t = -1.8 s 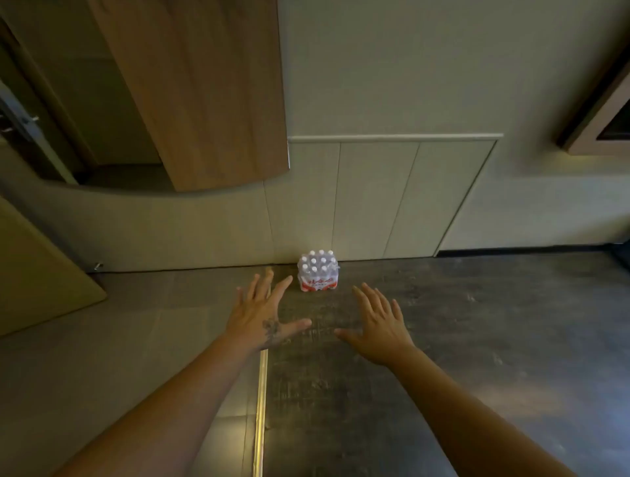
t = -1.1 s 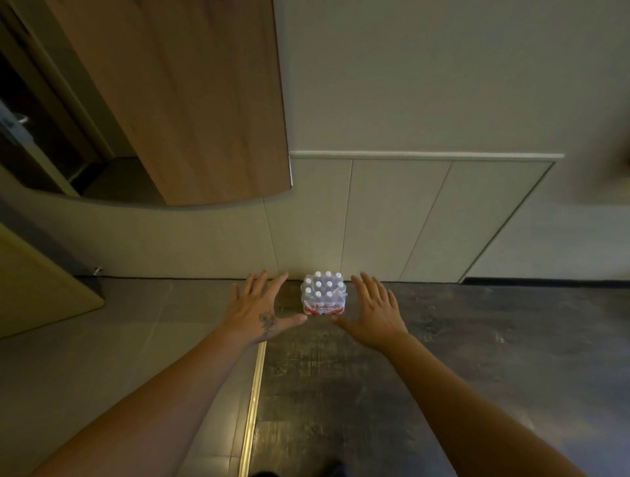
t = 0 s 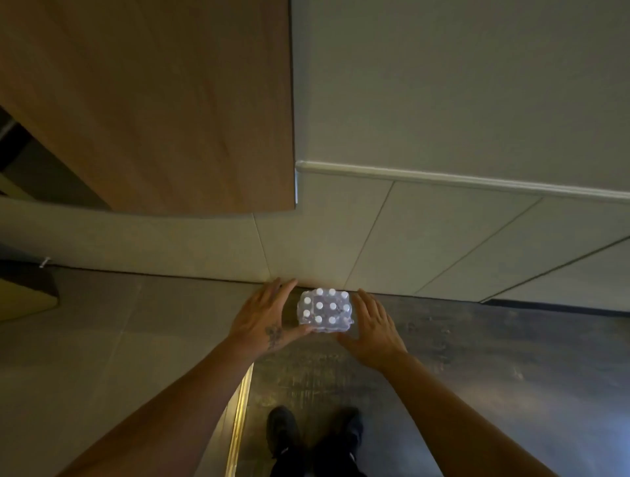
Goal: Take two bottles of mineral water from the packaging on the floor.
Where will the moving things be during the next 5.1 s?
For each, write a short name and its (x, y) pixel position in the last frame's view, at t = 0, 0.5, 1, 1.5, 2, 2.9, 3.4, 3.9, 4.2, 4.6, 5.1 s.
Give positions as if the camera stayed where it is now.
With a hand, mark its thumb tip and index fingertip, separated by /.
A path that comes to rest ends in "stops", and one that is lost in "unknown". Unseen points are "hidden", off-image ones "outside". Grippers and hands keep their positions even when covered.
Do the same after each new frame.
clear water bottle with white cap and red-white label: hidden hidden hidden (321, 307) (325, 295) (319, 283) (316, 282) (317, 280) (321, 279) (323, 280) (316, 279)
clear water bottle with white cap and red-white label: hidden hidden hidden hidden (330, 309) (329, 311) (326, 301) (331, 288) (332, 287) (337, 287) (338, 282)
left hand: (314, 326)/(293, 276) (314, 316)/(296, 290) (323, 323)/(309, 296) (320, 318)/(308, 295) (330, 313)/(316, 289) (326, 305)/(313, 286) (323, 302)/(315, 287) (325, 303)/(319, 287) stops
right hand: (331, 333)/(348, 293) (320, 324)/(330, 299) (316, 312)/(318, 301) (317, 308)/(318, 301) (333, 282)/(334, 279) (327, 311)/(329, 302) (332, 293)/(332, 287) (337, 278)/(336, 270) (335, 279)/(337, 273) (327, 294)/(333, 283) (331, 295)/(338, 284)

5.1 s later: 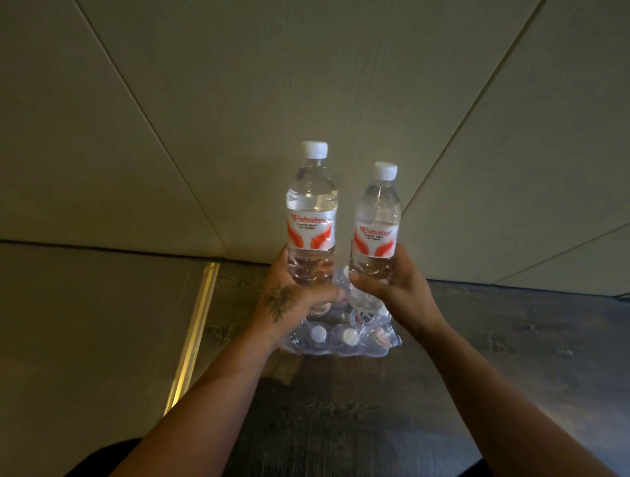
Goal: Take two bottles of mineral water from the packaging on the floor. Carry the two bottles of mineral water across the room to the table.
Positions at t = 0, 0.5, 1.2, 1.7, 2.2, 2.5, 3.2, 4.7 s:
clear water bottle with white cap and red-white label: (311, 228) (292, 235) hidden hidden hidden hidden hidden hidden
clear water bottle with white cap and red-white label: (375, 237) (384, 262) hidden hidden hidden hidden hidden hidden
left hand: (346, 297)/(325, 259) (334, 321)/(314, 284) unknown
right hand: (353, 276)/(369, 249) (359, 305)/(361, 278) unknown

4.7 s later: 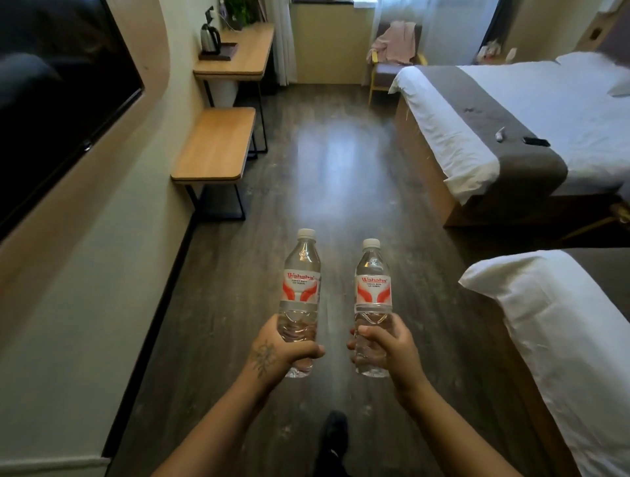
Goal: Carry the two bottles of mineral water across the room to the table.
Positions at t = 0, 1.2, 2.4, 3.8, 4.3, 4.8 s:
clear water bottle with white cap and red-white label: (300, 299) (308, 88) (305, 27) (294, 3) (296, 0) outside
clear water bottle with white cap and red-white label: (373, 304) (344, 96) (329, 35) (311, 8) (310, 5) (310, 1)
left hand: (322, 352)/(307, 324) (318, 100)/(312, 102) (311, 33)/(308, 37) (298, 4)/(296, 10) (300, 0)/(297, 8) outside/(296, 5)
right hand: (359, 329)/(366, 314) (336, 99)/(341, 109) (323, 36)/(326, 45) (306, 7)/(309, 16) (307, 4)/(309, 12) outside/(309, 8)

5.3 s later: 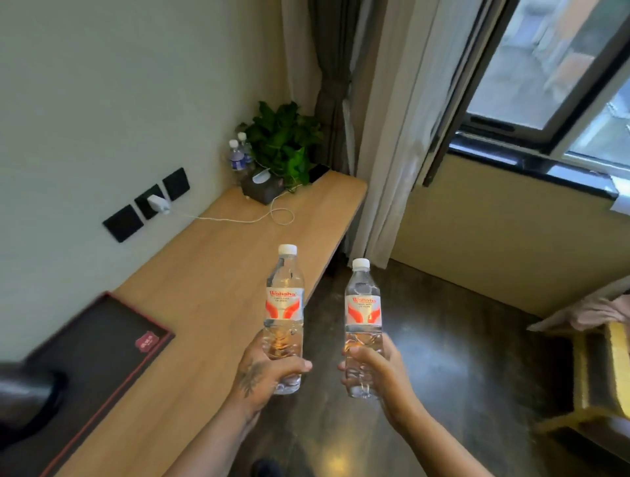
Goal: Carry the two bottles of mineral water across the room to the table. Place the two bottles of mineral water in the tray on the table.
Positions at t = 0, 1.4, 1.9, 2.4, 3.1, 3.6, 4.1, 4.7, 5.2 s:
clear water bottle with white cap and red-white label: (285, 316) (9, 356) (37, 322) (58, 309) (68, 317) (33, 301) (42, 307) (41, 308) (47, 312)
clear water bottle with white cap and red-white label: (362, 324) (97, 298) (91, 291) (87, 288) (93, 294) (63, 288) stops
left hand: (309, 366)/(295, 341) (40, 346)/(59, 357) (76, 317)/(55, 323) (85, 319)/(64, 314) (93, 321)/(52, 322) (29, 285)/(1, 286) (27, 289)/(14, 292) (31, 284)/(14, 296) (33, 298)/(27, 291)
right hand: (350, 351)/(356, 333) (102, 316)/(109, 314) (105, 308)/(94, 299) (92, 309)/(79, 290) (102, 311)/(88, 287) (54, 282)/(56, 265) (53, 276)/(51, 270) (54, 274)/(45, 267) (58, 271)/(48, 269)

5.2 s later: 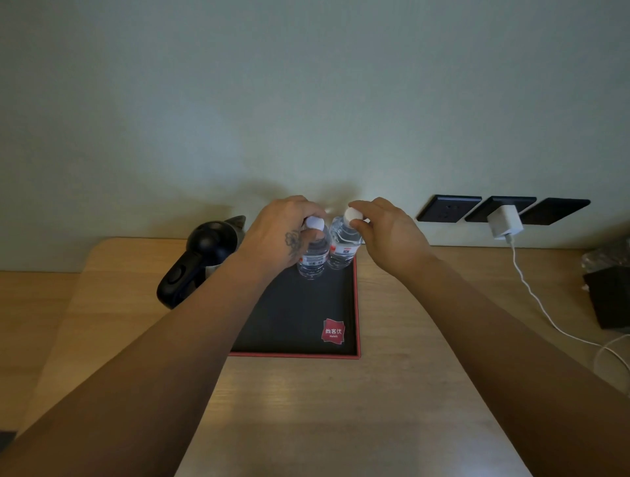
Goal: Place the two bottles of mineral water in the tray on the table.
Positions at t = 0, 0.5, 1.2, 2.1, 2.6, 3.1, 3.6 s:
clear water bottle with white cap and red-white label: (313, 252) (310, 254) (309, 257) (314, 241) stops
left hand: (318, 228)/(321, 214) (323, 234)/(319, 218) (321, 244)/(314, 226) (320, 257)/(303, 225) (314, 261)/(304, 243) (316, 259)/(305, 245) (328, 260)/(307, 241)
right hand: (357, 219)/(352, 204) (352, 222)/(353, 213) (345, 235)/(354, 216) (334, 259)/(358, 229) (337, 263)/(353, 231) (338, 263)/(355, 230) (340, 265)/(370, 230)

